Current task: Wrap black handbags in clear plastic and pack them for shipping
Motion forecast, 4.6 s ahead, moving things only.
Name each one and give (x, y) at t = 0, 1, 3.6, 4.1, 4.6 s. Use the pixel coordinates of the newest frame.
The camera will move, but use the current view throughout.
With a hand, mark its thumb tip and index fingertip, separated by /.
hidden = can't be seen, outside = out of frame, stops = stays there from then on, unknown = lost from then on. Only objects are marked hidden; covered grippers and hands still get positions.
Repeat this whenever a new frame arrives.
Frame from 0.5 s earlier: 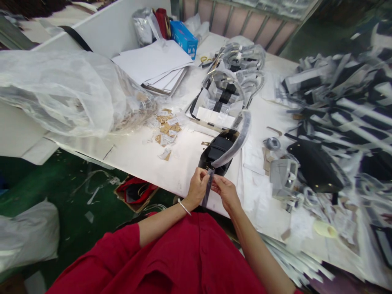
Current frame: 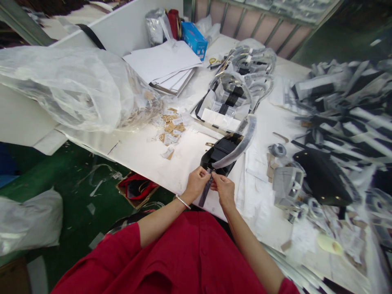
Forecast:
left hand: (209, 175)/(206, 177) (210, 174)/(208, 180) (208, 174)/(206, 178) (204, 176)/(203, 181) (203, 177)/(201, 183)
right hand: (213, 172)/(212, 176) (213, 170)/(213, 178) (270, 209)/(272, 215) (206, 174)/(211, 180) (205, 176)/(209, 179)

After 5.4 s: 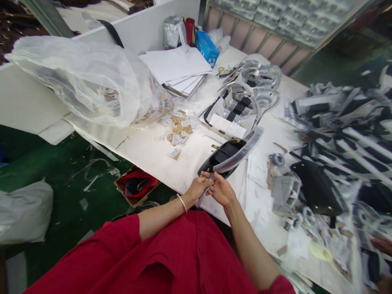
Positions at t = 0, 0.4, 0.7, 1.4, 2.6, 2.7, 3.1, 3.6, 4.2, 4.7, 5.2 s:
black handbag with plastic-wrapped handle: (224, 158) (225, 158) (226, 160) (225, 159) (223, 167) (216, 165) (209, 175) (207, 171) stops
right hand: (213, 172)/(207, 178) (220, 173)/(211, 177) (210, 176)/(213, 183) (211, 176)/(206, 180) (229, 186)/(232, 173) (231, 185)/(231, 176) (243, 187)/(240, 184) (211, 195)/(213, 176) (211, 189)/(209, 177) (199, 193)/(203, 178) (199, 193)/(205, 177)

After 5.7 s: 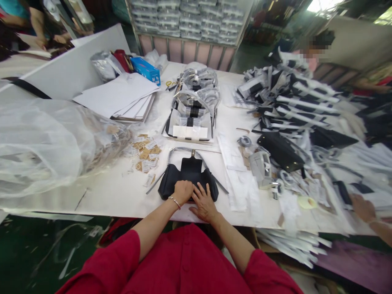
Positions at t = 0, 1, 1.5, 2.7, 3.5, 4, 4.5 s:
white translucent wrapping sheet: hidden hidden hidden outside outside outside (193, 182)
left hand: (192, 185)/(189, 188) (182, 197)/(192, 194) (186, 206)/(192, 196) (191, 206)/(202, 195) (192, 207)/(203, 196) (186, 207)/(194, 196) (191, 209)/(196, 198)
right hand: (190, 208)/(189, 190) (193, 211)/(196, 192) (195, 213)/(197, 194) (234, 287)/outside outside (291, 280)/(286, 275) (204, 196)/(197, 199)

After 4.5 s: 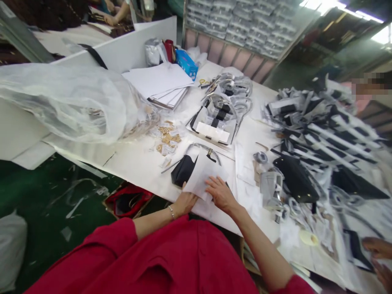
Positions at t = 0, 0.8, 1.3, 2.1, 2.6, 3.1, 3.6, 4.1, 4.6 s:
white translucent wrapping sheet: (205, 176) (198, 175) (199, 175) (198, 175) (202, 174) (204, 176) (197, 173) stops
left hand: (195, 200)/(202, 193) (191, 201)/(197, 195) (190, 199)/(196, 193) (183, 198)/(193, 191) (180, 195)/(191, 187) (182, 193)/(190, 185) (193, 186)/(202, 184) (188, 183)/(195, 183) (189, 184)/(197, 182)
right hand: (213, 192)/(205, 193) (200, 193)/(197, 181) (202, 189)/(199, 184) (199, 188)/(196, 179) (203, 186)/(197, 178) (200, 186)/(197, 179) (198, 186)/(196, 179) (196, 185)/(197, 180) (198, 185)/(198, 176)

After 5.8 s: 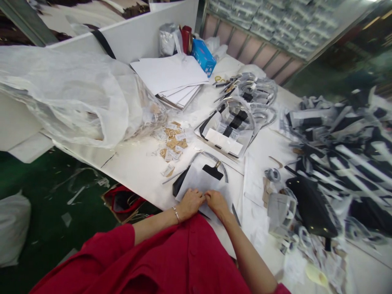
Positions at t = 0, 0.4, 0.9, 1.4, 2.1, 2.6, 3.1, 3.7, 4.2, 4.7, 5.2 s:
black handbag with plastic-wrapped handle: (203, 186) (203, 186) (203, 186) (203, 186) (203, 186) (203, 186) (206, 193) (204, 196) (203, 198) (202, 197) (202, 194)
white translucent wrapping sheet: (203, 189) (204, 192) (205, 193) (205, 193) (205, 193) (205, 193) (203, 199) stops
left hand: (203, 201)/(202, 202) (204, 190)/(206, 189) (209, 190)/(206, 178) (209, 190)/(207, 180) (206, 181)/(202, 178) (206, 179)/(202, 177) (206, 188)/(201, 179) (192, 180)/(201, 170) (193, 180)/(201, 176) (198, 189)/(204, 190) (196, 210)/(198, 211)
right hand: (208, 194)/(205, 197) (209, 185)/(208, 181) (216, 180)/(220, 172) (215, 179)/(222, 171) (211, 177)/(212, 177) (211, 176)/(223, 168) (213, 184)/(210, 180) (206, 199)/(201, 194) (203, 204)/(200, 196) (202, 201)/(200, 197) (201, 200)/(200, 201)

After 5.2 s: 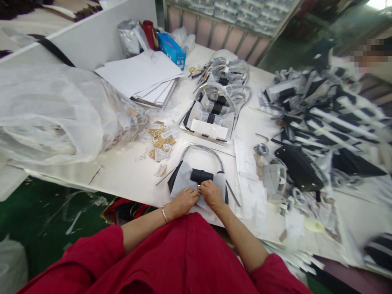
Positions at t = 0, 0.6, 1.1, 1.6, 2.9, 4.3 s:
black handbag with plastic-wrapped handle: (198, 184) (200, 184) (200, 184) (201, 183) (208, 187) (208, 187)
left hand: (196, 200)/(198, 200) (195, 197)/(201, 194) (192, 203)/(201, 196) (200, 193)/(202, 188) (200, 198)/(206, 188) (192, 199)/(202, 190)
right hand: (199, 189)/(199, 191) (226, 189)/(229, 188) (228, 182)/(229, 182) (204, 193)/(209, 179) (283, 222)/(275, 225) (312, 219)/(308, 218)

